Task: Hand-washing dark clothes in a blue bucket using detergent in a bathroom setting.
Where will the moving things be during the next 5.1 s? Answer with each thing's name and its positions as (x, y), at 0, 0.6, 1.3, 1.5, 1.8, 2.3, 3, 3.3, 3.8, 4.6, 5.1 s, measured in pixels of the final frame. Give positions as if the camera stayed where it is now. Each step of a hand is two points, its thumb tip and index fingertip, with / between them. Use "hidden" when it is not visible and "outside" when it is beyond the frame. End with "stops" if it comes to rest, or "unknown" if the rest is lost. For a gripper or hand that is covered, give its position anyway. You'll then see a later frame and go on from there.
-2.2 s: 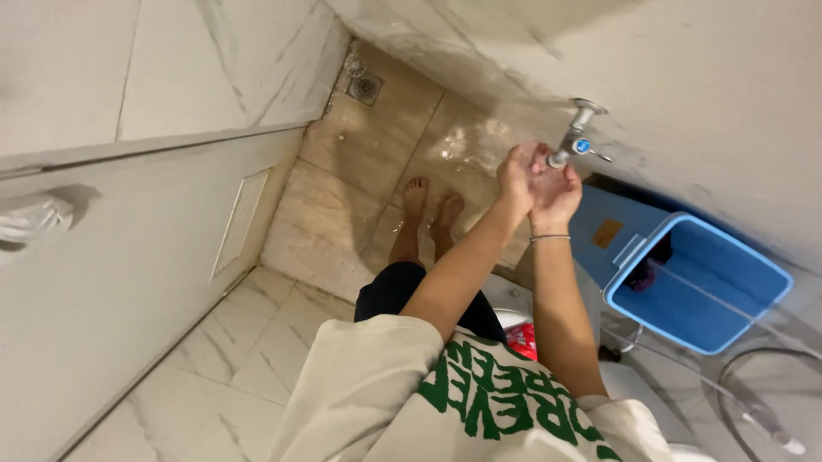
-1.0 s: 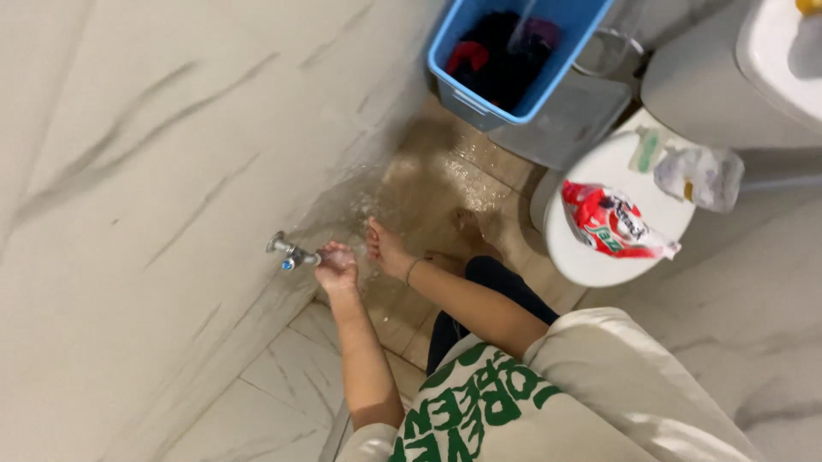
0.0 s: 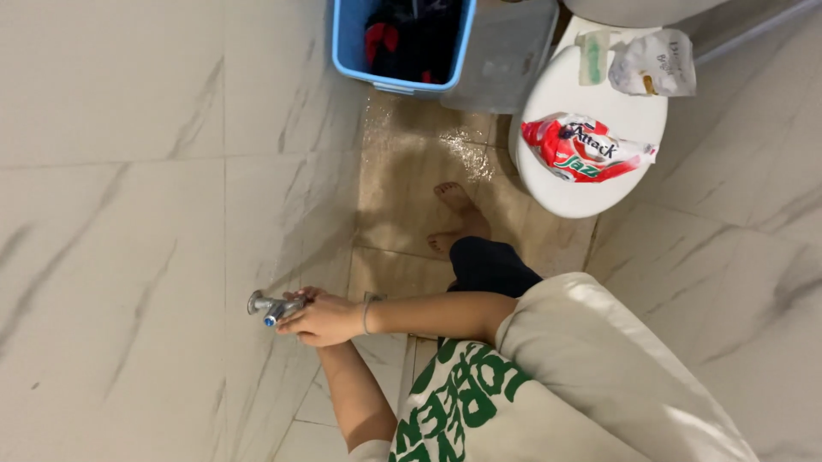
blue plastic bucket: (403, 33) (403, 33) (403, 33) (403, 33) (403, 33) (403, 33) (403, 33) outside (420, 8) (432, 26) (420, 6)
red and black garment: (383, 44) (383, 44) (383, 44) (383, 44) (383, 44) (383, 44) (383, 44) (383, 44) (383, 44) (383, 44) (380, 80)
left hand: (283, 299)/(285, 285) (294, 312)/(308, 320) (307, 277)/(322, 284) (329, 251)/(337, 251) (431, 323)/(435, 320) (501, 409)/(501, 403) (390, 231)/(386, 220) (389, 125)/(381, 128) (407, 112)/(392, 110) (405, 114)/(383, 118) (389, 127)/(375, 134)
right hand: (300, 338)/(275, 333) (325, 257)/(323, 250) (372, 252)/(354, 223) (418, 192)/(411, 164) (525, 232)/(531, 231) (572, 292)/(575, 288) (467, 105)/(463, 97) (454, 84)/(478, 60) (459, 101)/(461, 95) (404, 100)/(396, 75) (412, 102)/(408, 92)

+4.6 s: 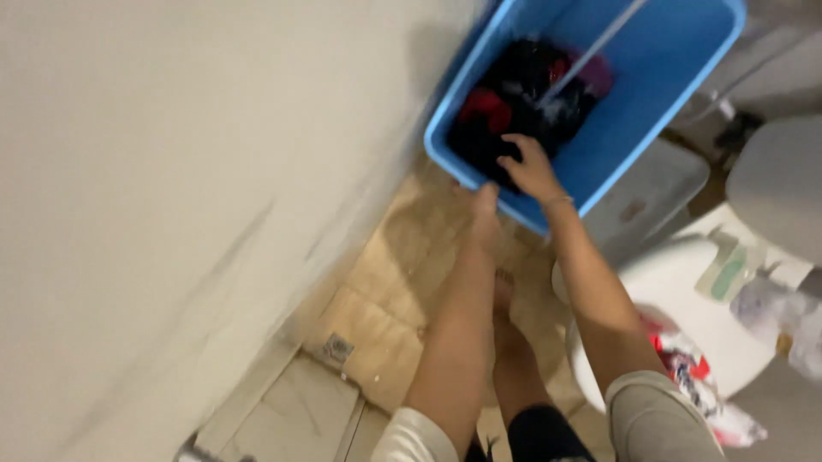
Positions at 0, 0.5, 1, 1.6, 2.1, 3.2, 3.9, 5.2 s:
blue plastic bucket: (578, 96) (578, 77) (572, 85) (559, 91) (563, 85) (552, 86) stops
red and black garment: (485, 121) (480, 127) (506, 119) (617, 94) (563, 95) (575, 119) (567, 83) (542, 76)
left hand: (492, 173)/(463, 162) (469, 180)/(448, 178) (467, 180)/(446, 178) (472, 195)/(464, 201) (476, 183)/(457, 189) (520, 125)/(520, 122) (559, 53)/(541, 59) (569, 117)/(589, 95)
right hand: (502, 160)/(507, 129) (497, 150)/(496, 136) (526, 143)/(535, 140) (657, 170)/(682, 131) (571, 146)/(592, 153) (558, 168)/(562, 195) (609, 71)/(596, 78) (603, 138)/(577, 139)

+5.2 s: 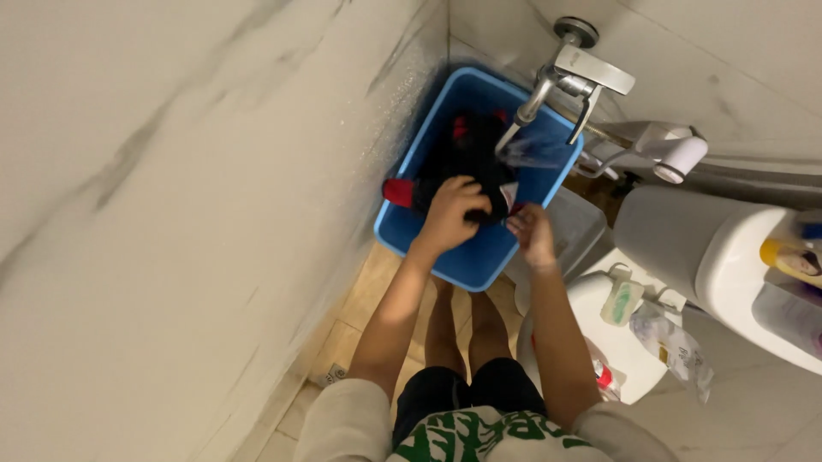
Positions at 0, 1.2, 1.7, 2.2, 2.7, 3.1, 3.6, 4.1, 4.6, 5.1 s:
red and black garment: (462, 182) (504, 196) (495, 192) (490, 205) (395, 293) (389, 297) (373, 297) stops
black garment with white label: hidden hidden hidden hidden (469, 180) (469, 180) (469, 180) (477, 170) (472, 187) (473, 248)
left hand: (477, 220)/(487, 207) (442, 175)/(450, 161) (478, 155)/(497, 154) (483, 198)/(461, 168) (379, 314)/(377, 295) (391, 302)/(375, 287) (408, 227)/(403, 218) (405, 220)/(405, 215) (418, 221)/(412, 207) (471, 229)/(456, 201)
right hand: (525, 208)/(508, 206) (568, 179)/(543, 177) (544, 178)/(561, 161) (525, 191)/(503, 184) (400, 304)/(400, 290) (409, 317)/(406, 309) (449, 189)/(465, 170) (468, 178)/(469, 159) (460, 203)/(466, 187) (490, 268)/(475, 249)

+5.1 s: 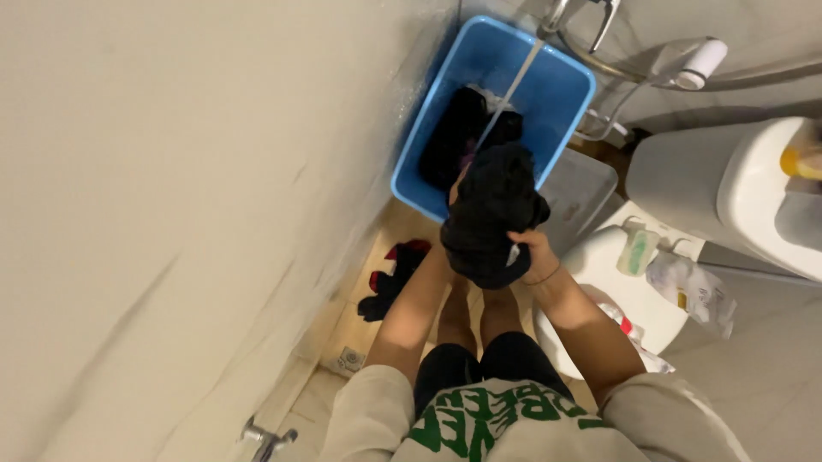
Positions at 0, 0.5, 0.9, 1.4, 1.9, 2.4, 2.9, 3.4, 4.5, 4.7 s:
black garment with white label: (495, 216) (415, 290) (413, 236) (413, 236) (413, 236) (413, 236) hidden hidden hidden hidden
bundle of black and purple clothes: (460, 141) (460, 141) (460, 141) (477, 162) (473, 166) (478, 173) (458, 196) (402, 281) (419, 241) (403, 249)
left hand: (492, 198)/(475, 170) (393, 277)/(385, 258) (406, 269)/(395, 251) (470, 161)/(451, 142) (472, 164)/(447, 146) (468, 181)/(458, 167) (424, 225)/(405, 201) (371, 324)/(358, 307) (413, 257)/(412, 254) (373, 254)/(376, 250)
right hand: (514, 232)/(497, 215) (437, 303)/(425, 281) (438, 242)/(436, 228) (480, 151)/(516, 137) (481, 161)/(514, 154) (489, 168)/(508, 163) (464, 213)/(481, 198) (385, 334)/(392, 304) (448, 237)/(447, 226) (425, 305)/(418, 296)

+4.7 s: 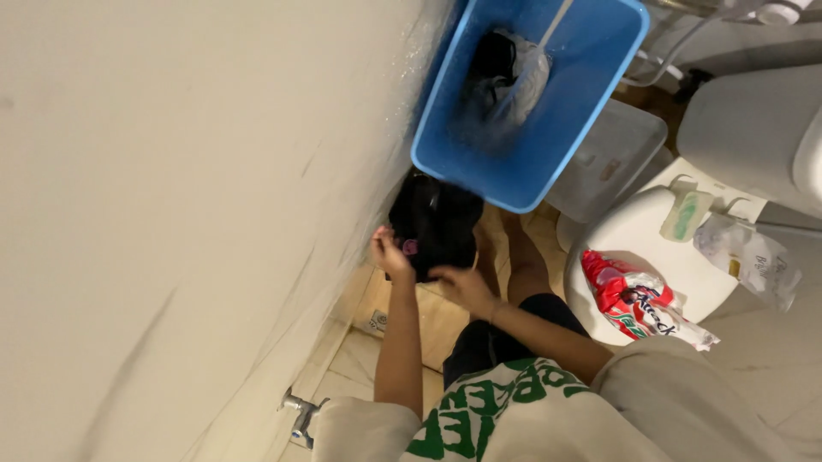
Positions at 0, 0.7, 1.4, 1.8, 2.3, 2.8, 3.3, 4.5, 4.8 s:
black and beige garment: (492, 59) (492, 59) (492, 59) (490, 57) (489, 101) (504, 140) (472, 236) (414, 207) (414, 207)
left hand: (385, 227)/(388, 223) (476, 174)/(480, 165) (474, 164)/(472, 144) (471, 163)/(471, 143) (477, 159)/(476, 139) (485, 172)/(482, 126) (453, 281)/(450, 213) (473, 158)/(476, 142) (475, 145)/(475, 128)
right hand: (441, 281)/(432, 271) (493, 151)/(486, 154) (490, 93)/(515, 71) (485, 66)/(515, 46) (490, 107)/(515, 90) (511, 137)/(508, 143) (490, 238)/(469, 240) (491, 136)/(483, 141) (506, 114)/(509, 109)

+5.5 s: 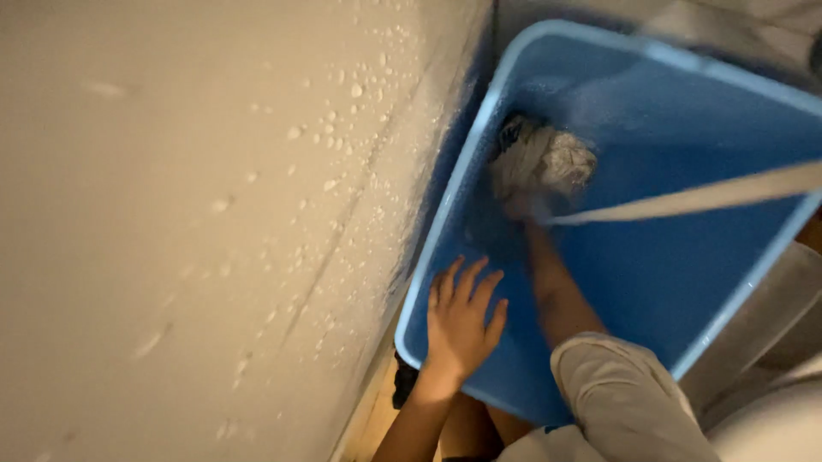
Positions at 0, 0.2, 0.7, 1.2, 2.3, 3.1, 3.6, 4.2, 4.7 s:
light grey garment with lettering: (539, 163) (540, 175) (548, 310) outside outside outside outside outside (424, 403)
left hand: (504, 300)/(499, 270) (505, 298)/(501, 271) (480, 272)/(484, 265) (521, 327)/(535, 320) (449, 437)/(486, 414) outside outside outside/(339, 457) outside/(402, 441)
right hand: (496, 193)/(505, 177) (502, 213)/(508, 206) (527, 296)/(520, 286) (650, 393)/(600, 380) outside outside/(373, 428) outside (400, 446)/(423, 411) unknown

